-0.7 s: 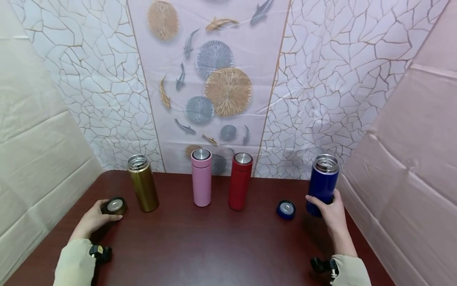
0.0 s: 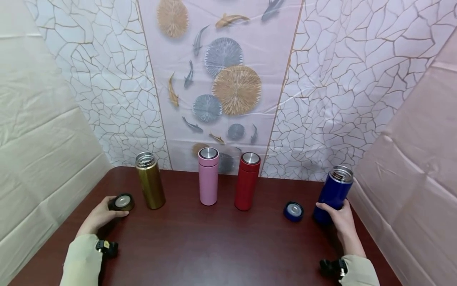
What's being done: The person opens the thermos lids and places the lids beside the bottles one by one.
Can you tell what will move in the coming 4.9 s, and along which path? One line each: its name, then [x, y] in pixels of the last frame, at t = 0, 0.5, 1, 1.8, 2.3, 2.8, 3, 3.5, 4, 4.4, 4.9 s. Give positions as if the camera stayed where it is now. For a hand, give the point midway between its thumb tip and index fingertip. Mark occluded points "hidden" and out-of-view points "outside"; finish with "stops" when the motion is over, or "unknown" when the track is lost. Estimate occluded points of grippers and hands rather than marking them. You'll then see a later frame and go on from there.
red thermos: [246, 186] [246, 186] [246, 186] [246, 186] [246, 186] [246, 186] [246, 185] [253, 204] [243, 246] [235, 267] [232, 265]
red thermos lid: [250, 160] [250, 160] [250, 160] [250, 160] [250, 160] [250, 160] [250, 161] [253, 174] [217, 222] [201, 250] [198, 250]
left hand: [129, 203] [128, 204] [127, 201] [160, 180] [199, 201] [205, 206] [204, 206] [208, 208] [215, 225] [214, 251] [212, 249]
right hand: [330, 197] [330, 198] [335, 198] [314, 176] [261, 180] [249, 182] [248, 183] [255, 199] [245, 245] [238, 268] [234, 266]

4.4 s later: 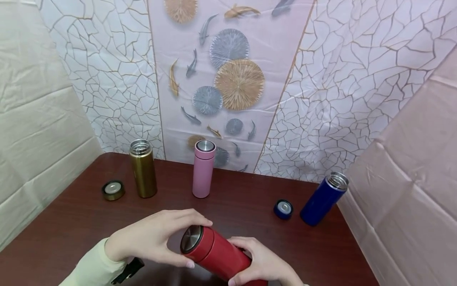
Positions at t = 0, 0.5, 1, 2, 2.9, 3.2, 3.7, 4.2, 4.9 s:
red thermos: [227, 259] [223, 257] [219, 253] [220, 250] [220, 233] [228, 241] [223, 256] [221, 245] [225, 228]
red thermos lid: [196, 241] [191, 240] [191, 234] [193, 233] [195, 216] [201, 218] [191, 242] [187, 232] [198, 213]
left hand: [207, 243] [204, 241] [205, 234] [206, 229] [207, 214] [210, 221] [201, 246] [199, 233] [209, 212]
right hand: [228, 260] [224, 258] [219, 255] [219, 253] [226, 235] [228, 240] [223, 257] [224, 247] [227, 231]

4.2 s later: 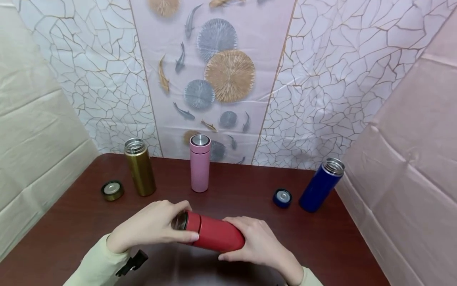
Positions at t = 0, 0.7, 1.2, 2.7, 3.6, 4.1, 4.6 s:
red thermos: [221, 236] [224, 219] [224, 225] [220, 226] [213, 236] [214, 235] [221, 228]
red thermos lid: [186, 226] [195, 207] [194, 215] [190, 216] [179, 226] [181, 224] [166, 204]
left hand: [199, 226] [207, 205] [203, 219] [199, 210] [184, 228] [187, 224] [174, 201]
right hand: [224, 237] [226, 222] [228, 225] [223, 228] [217, 238] [219, 236] [227, 230]

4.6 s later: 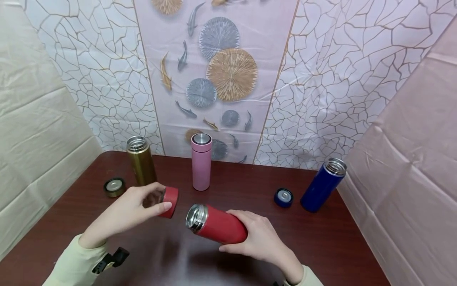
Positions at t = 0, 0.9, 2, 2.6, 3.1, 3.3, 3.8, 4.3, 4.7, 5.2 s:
red thermos: [221, 226] [285, 196] [317, 192] [320, 198] [319, 203] [320, 203] [326, 207] stops
red thermos lid: [167, 202] [136, 177] [129, 196] [126, 199] [125, 201] [125, 202] [125, 200] [123, 203] stops
left hand: [175, 198] [145, 176] [136, 193] [134, 197] [133, 200] [133, 201] [134, 197] [129, 177] [140, 175] [143, 175]
right hand: [227, 228] [286, 195] [317, 188] [319, 194] [321, 199] [322, 200] [324, 198] [345, 185] [307, 163] [237, 164]

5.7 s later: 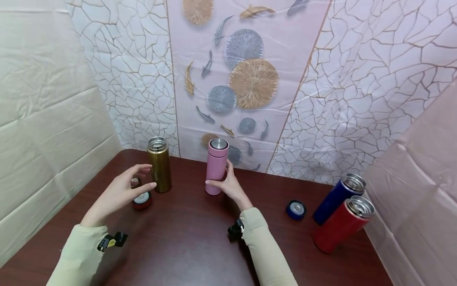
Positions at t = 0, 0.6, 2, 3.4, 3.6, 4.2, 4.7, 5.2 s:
pink thermos: [216, 171] [220, 179] [228, 208] [233, 230] [233, 229] [232, 228] [229, 227] [227, 226]
pink thermos lid: [218, 147] [224, 155] [207, 184] [206, 208] [206, 207] stops
left hand: [159, 174] [163, 178] [200, 191] [217, 208] [219, 206] [221, 202] [219, 200] [218, 199]
right hand: [221, 168] [223, 177] [233, 209] [235, 231] [235, 231] [234, 229] [233, 227] [231, 227]

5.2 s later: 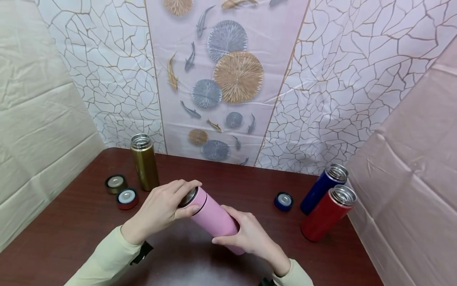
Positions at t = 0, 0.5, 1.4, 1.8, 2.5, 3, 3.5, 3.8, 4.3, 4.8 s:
pink thermos: [216, 221] [214, 211] [214, 236] [215, 244] [213, 238] [214, 234] [216, 232] [216, 236] stops
pink thermos lid: [192, 199] [190, 195] [186, 215] [188, 226] [185, 219] stops
left hand: [205, 194] [202, 189] [203, 216] [200, 230] [200, 222] [197, 212] [199, 209] [196, 219] [189, 221] [192, 216]
right hand: [219, 221] [222, 217] [217, 237] [218, 244] [217, 239] stops

